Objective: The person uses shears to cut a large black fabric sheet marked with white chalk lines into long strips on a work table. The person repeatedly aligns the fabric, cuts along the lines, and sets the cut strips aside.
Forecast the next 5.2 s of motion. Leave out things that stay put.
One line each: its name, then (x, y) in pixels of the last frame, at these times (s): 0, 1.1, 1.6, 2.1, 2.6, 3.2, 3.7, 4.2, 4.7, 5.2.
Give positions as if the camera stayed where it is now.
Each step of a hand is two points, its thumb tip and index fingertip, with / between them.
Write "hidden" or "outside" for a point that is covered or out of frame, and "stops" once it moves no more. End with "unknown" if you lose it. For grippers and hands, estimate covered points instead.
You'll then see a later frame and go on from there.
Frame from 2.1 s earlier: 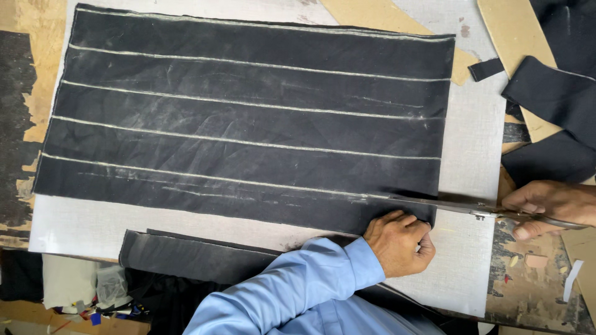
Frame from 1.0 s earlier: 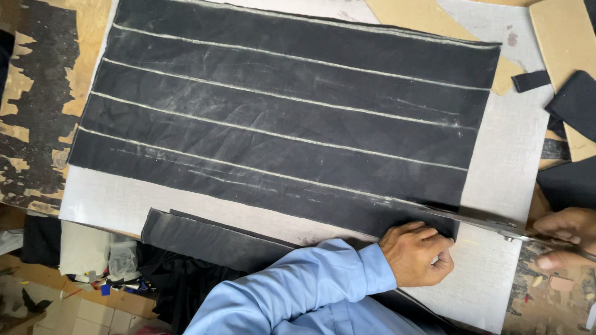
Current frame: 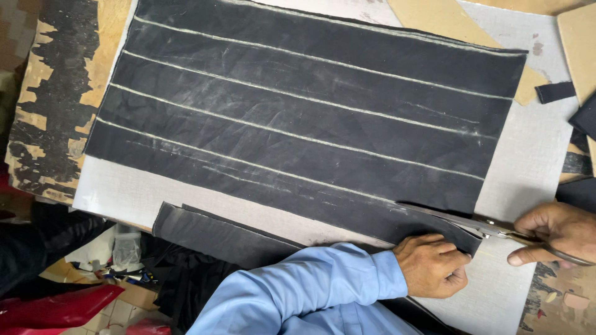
large metal shears with brass handles: (489, 228) (439, 212) (406, 201) (392, 199) (366, 192) (347, 185) (318, 180) (292, 173) (266, 165) (240, 154)
left hand: (461, 267)/(463, 262) (465, 278)/(466, 268) (459, 273)/(465, 262) (279, 218)/(273, 198) (275, 216)/(269, 196) (267, 210)/(263, 195) (263, 208)/(263, 199) (261, 211)/(265, 199) (264, 210)/(268, 201) (268, 208)/(272, 203)
right hand: (513, 262)/(526, 256) (454, 244)/(478, 239) (415, 230)/(442, 224) (402, 225)/(427, 217) (376, 222)/(400, 212) (357, 214)/(378, 205) (328, 208)/(350, 200) (301, 201)/(324, 194) (272, 189)/(295, 184) (247, 179)/(273, 170)

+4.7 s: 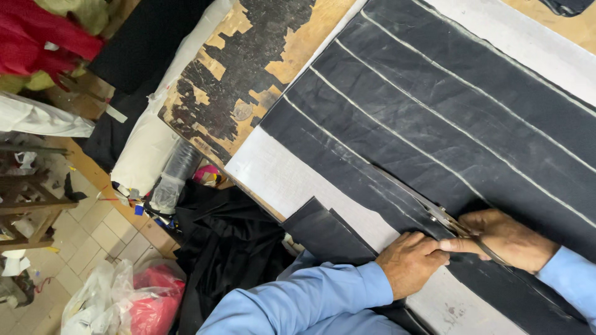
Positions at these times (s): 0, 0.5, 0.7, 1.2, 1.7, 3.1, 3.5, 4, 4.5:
large metal shears with brass handles: (440, 215) (418, 191) (415, 194) (399, 176) (378, 161) (329, 125) (323, 130) outside outside
long black fabric strip: hidden hidden hidden hidden hidden (414, 212) (394, 210) (539, 119) outside
left hand: (439, 266)/(444, 258) (442, 265)/(443, 260) (442, 267)/(445, 261) (445, 270)/(446, 264) (443, 271)/(446, 265) (453, 273)/(448, 270) (429, 263)/(440, 256) outside outside
right hand: (442, 244)/(468, 251) (420, 221)/(452, 226) (414, 222)/(441, 230) (395, 204)/(423, 210) (371, 186)/(399, 193) (322, 143)/(354, 156) (323, 162)/(353, 170) outside outside

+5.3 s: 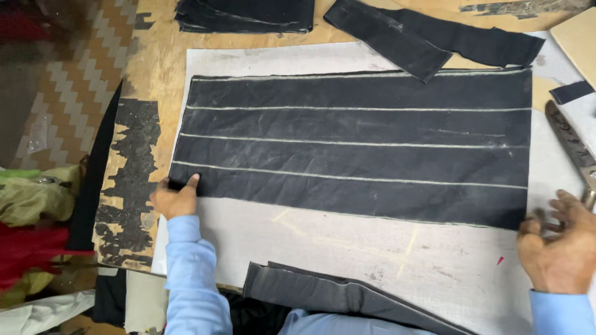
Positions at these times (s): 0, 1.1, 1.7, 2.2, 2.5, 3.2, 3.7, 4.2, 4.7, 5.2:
large metal shears with brass handles: (587, 169) (587, 169) outside outside outside outside outside (571, 236) (572, 233) (538, 228)
black fabric sheet with chalk lines: (349, 144) (346, 173) stops
left hand: (196, 178)/(169, 179) (217, 197)/(196, 199) (562, 315)/(552, 274) (559, 288)/(551, 267) (560, 283)/(556, 267) (560, 278)/(564, 263) (557, 275)/(559, 262) (561, 276)/(563, 263) (563, 280)/(560, 262) (562, 280)/(558, 263)
right hand: (528, 213)/(557, 205) (580, 227)/outside outside outside outside outside outside outside outside (568, 255)/(591, 248)

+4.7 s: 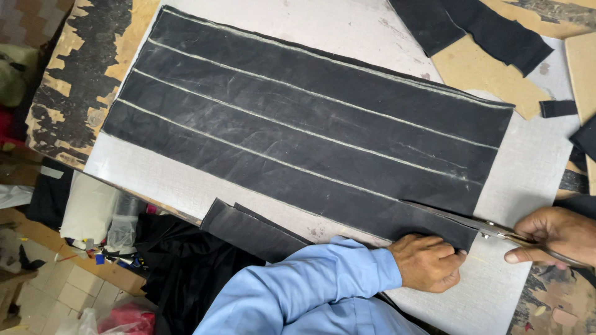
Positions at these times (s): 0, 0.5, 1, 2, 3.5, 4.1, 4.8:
large metal shears with brass handles: (489, 228) (459, 219) (432, 207) (399, 198) (338, 179) (310, 167) (286, 161)
left hand: (458, 270)/(462, 255) (457, 270)/(460, 255) (458, 271)/(462, 257) (360, 246)/(368, 236) (241, 198)/(234, 175) (235, 198)/(231, 178) (231, 193)/(213, 161)
right hand: (509, 259)/(528, 256) (474, 249)/(496, 245) (448, 237)/(476, 233) (412, 228)/(437, 224) (348, 205)/(369, 201) (319, 194)/(339, 190) (293, 184)/(310, 182)

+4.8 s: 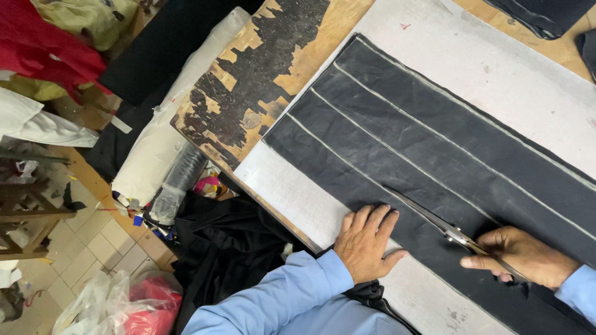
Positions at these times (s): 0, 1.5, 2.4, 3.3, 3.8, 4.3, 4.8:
large metal shears with brass handles: (454, 234) (386, 186) (351, 163) (311, 136) (371, 171) outside outside
long black fabric strip: hidden hidden hidden (403, 224) (387, 224) (472, 295) outside
left hand: (404, 254)/(396, 214) (334, 187)/(314, 154) (334, 185)/(312, 152) (336, 184)/(313, 152) (325, 180)/(313, 153) (466, 290)/(460, 259) outside
right hand: (458, 263)/(481, 270) (402, 221)/(423, 228) (374, 200)/(394, 207) (338, 165)/(359, 174) (370, 205)/(396, 217) outside outside

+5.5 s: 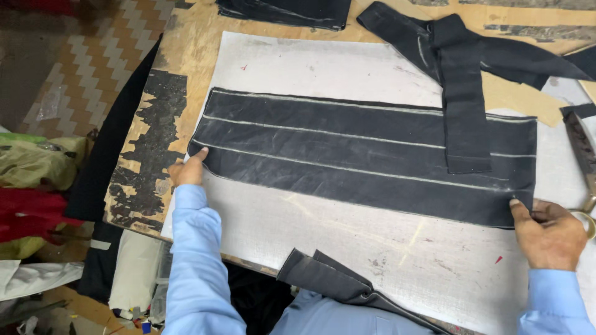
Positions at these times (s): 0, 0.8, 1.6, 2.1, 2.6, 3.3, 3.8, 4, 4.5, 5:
large metal shears with brass handles: (589, 167) (589, 167) (589, 167) (589, 167) (589, 167) (589, 167) (589, 167) (589, 167) outside outside
black fabric sheet with chalk lines: (363, 156) (355, 198) (355, 203) (353, 203) (353, 205) (361, 204) stops
left hand: (201, 152)/(185, 159) (184, 181)/(157, 174) (289, 139)/(286, 136) (288, 142)/(281, 138) (286, 141)/(281, 138) (256, 160)/(239, 148) (216, 173)/(188, 157) (280, 190)/(261, 173) outside/(537, 306) (550, 320)/(549, 299)
right hand: (514, 209)/(533, 212) (543, 258)/(548, 255) (429, 158)/(433, 154) (431, 158)/(434, 157) (428, 165)/(434, 161) (432, 204)/(459, 175) (503, 272)/(555, 238) (565, 263)/outside outside outside

